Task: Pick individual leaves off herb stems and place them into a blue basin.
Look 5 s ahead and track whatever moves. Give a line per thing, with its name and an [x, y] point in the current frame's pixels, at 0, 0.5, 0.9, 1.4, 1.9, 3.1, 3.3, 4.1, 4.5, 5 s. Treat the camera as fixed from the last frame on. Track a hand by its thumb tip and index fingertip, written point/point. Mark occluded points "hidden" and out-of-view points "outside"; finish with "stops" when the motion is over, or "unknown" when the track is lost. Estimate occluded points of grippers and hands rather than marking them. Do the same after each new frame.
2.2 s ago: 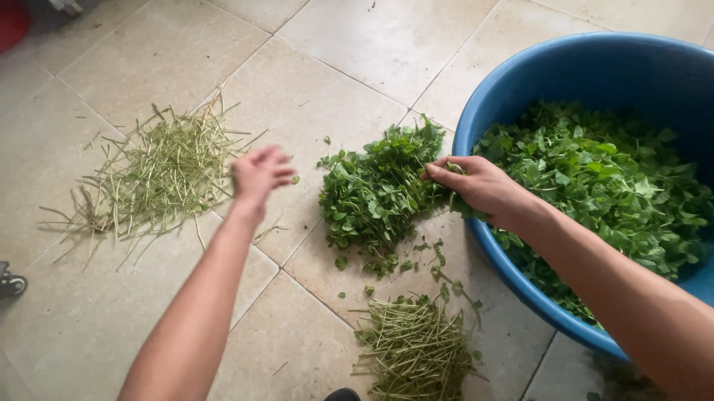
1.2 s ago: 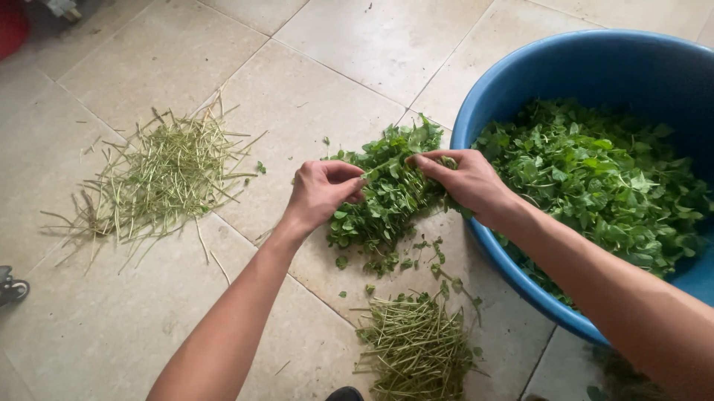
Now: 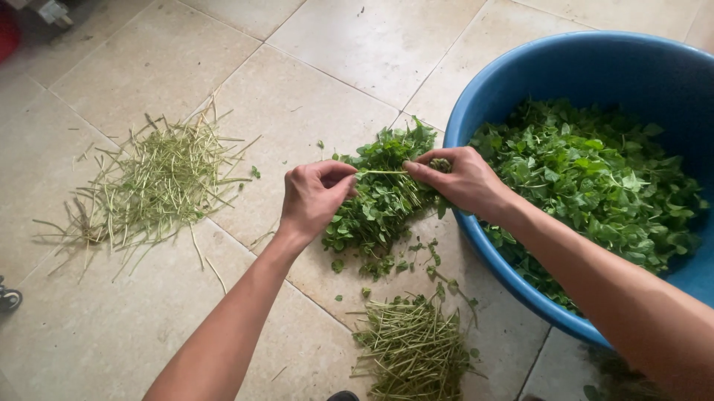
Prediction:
handful of herb leaves: [443, 187] [446, 189] [426, 203] [426, 207] [431, 202] [427, 200] [448, 197] [446, 199] stops
long-stemmed herb sprig: [379, 172] [355, 178] [383, 170] [371, 161] [355, 168] [353, 180] hidden hidden hidden hidden
left hand: [351, 181]/[359, 173] [339, 180]/[336, 174] [376, 182]/[370, 178] [366, 163]/[360, 150] [351, 152]/[343, 154] [354, 178]/[349, 169] [212, 139]/[152, 134] [364, 245]/[364, 243] [366, 248]/[366, 238] [357, 254]/[364, 251]
right hand: [404, 172]/[405, 170] [410, 174]/[409, 188] [387, 197]/[383, 195] [396, 200]/[393, 211] [398, 192]/[397, 195] [396, 180]/[396, 184] [415, 174]/[412, 182] [408, 183]/[413, 193] [405, 190]/[409, 195] [404, 189]/[406, 194]

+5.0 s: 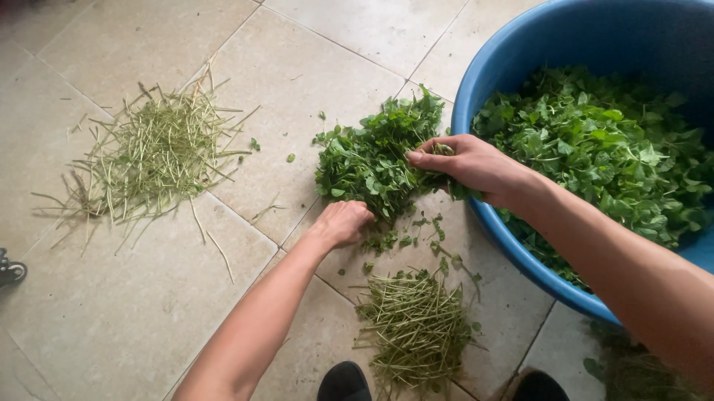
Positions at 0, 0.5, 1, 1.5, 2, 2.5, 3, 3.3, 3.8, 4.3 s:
handful of herb leaves: [451, 174] [448, 179] [432, 180] [432, 182] [446, 175] [451, 175] [448, 177] [447, 171] [438, 179] [441, 180]
small herb sprig: hidden [382, 210] [393, 162] [398, 169] hidden hidden hidden hidden hidden hidden
thin small-leaved herb sprig: hidden hidden hidden hidden hidden [370, 202] [337, 131] [348, 129] [394, 146] [332, 136]
left hand: [359, 229]/[366, 226] [375, 213]/[375, 210] [386, 157]/[384, 153] [395, 172]/[390, 167] [364, 234]/[366, 240] [357, 208]/[359, 213] [345, 133]/[335, 130] [350, 135]/[344, 135] [391, 145]/[385, 141] [335, 132]/[331, 136]
right hand: [409, 161]/[411, 166] [402, 167]/[405, 172] [397, 162]/[394, 170] [397, 171]/[398, 173] [410, 162]/[408, 166] [412, 157]/[411, 163] [410, 160]/[408, 161] [410, 146]/[409, 154] [389, 158]/[388, 154] [409, 156]/[404, 160]

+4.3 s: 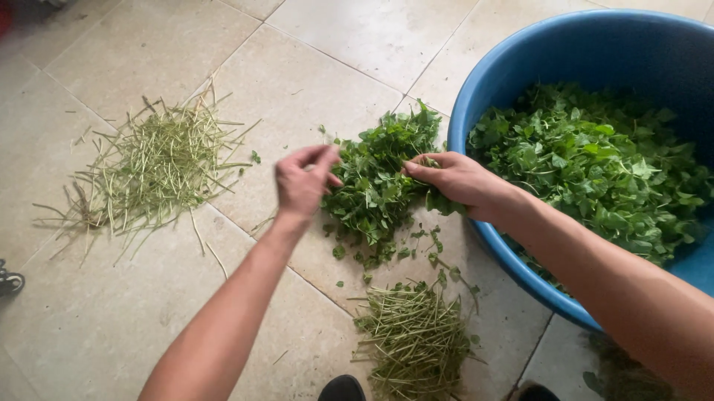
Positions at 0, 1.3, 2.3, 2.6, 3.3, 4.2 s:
handful of herb leaves: [440, 192] [431, 182] [432, 183] [435, 173] [431, 178] [426, 200]
leafy herb sprig: hidden [384, 153] [393, 157] [394, 142] [392, 151] [362, 146]
left hand: [337, 145]/[332, 148] [376, 139]/[371, 131] [389, 139]/[381, 137] [390, 133]/[376, 128] [389, 139]/[377, 137] [330, 109]/[324, 119]
right hand: [408, 167]/[404, 172] [390, 159]/[388, 156] [396, 167]/[395, 169] [395, 157]/[395, 162] [397, 165]/[395, 160] [388, 185]/[377, 182]

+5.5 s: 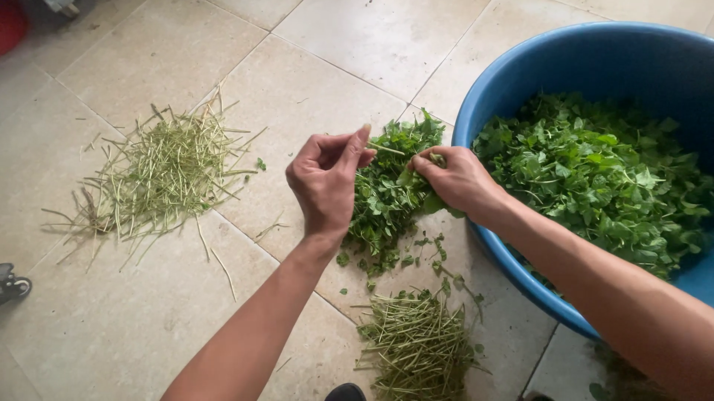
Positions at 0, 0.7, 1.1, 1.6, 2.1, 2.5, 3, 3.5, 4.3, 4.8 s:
handful of herb leaves: [438, 189] [454, 192] [459, 191] [440, 195] [444, 195] [435, 203] [434, 189] [428, 191] [450, 195] [446, 202]
leafy herb sprig: hidden [368, 211] [387, 198] [401, 184] [378, 163] [378, 163] [385, 162] [400, 165] hidden hidden
broad-leaved herb sprig: hidden hidden hidden hidden hidden hidden hidden hidden [369, 234] [387, 220]
left hand: [370, 131]/[359, 138] [369, 217]/[368, 217] [381, 198]/[382, 188] [406, 192]/[401, 182] [371, 156]/[362, 157] [362, 143]/[357, 149] [382, 151]/[370, 156] [398, 163]/[391, 165] [365, 235]/[361, 237] [377, 210]/[373, 202]
right hand: [406, 166]/[405, 168] [419, 170]/[416, 175] [413, 176]/[415, 177] [398, 181]/[401, 179] [404, 176]/[397, 178] [402, 188]/[397, 185] [396, 165]/[394, 161] [397, 171]/[396, 170] [408, 174]/[405, 180] [397, 192]/[400, 192]

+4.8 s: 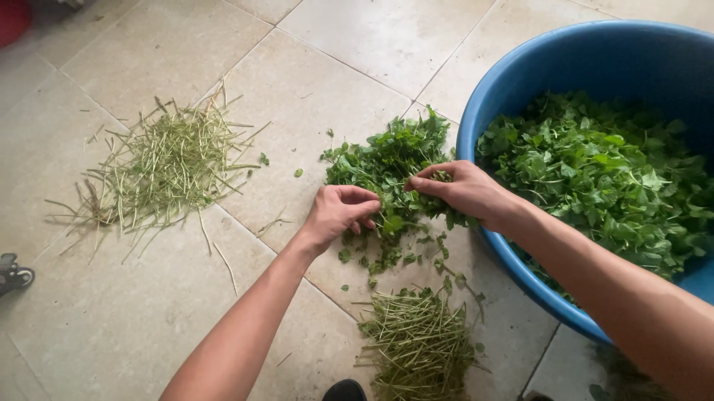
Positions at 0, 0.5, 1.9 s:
broad-leaved herb sprig: [390, 218] [402, 190] [315, 164]
left hand: [381, 208]/[376, 199] [386, 183]/[382, 180] [308, 166]/[309, 166]
right hand: [401, 190]/[404, 190] [403, 170]/[403, 168] [424, 178]/[416, 196]

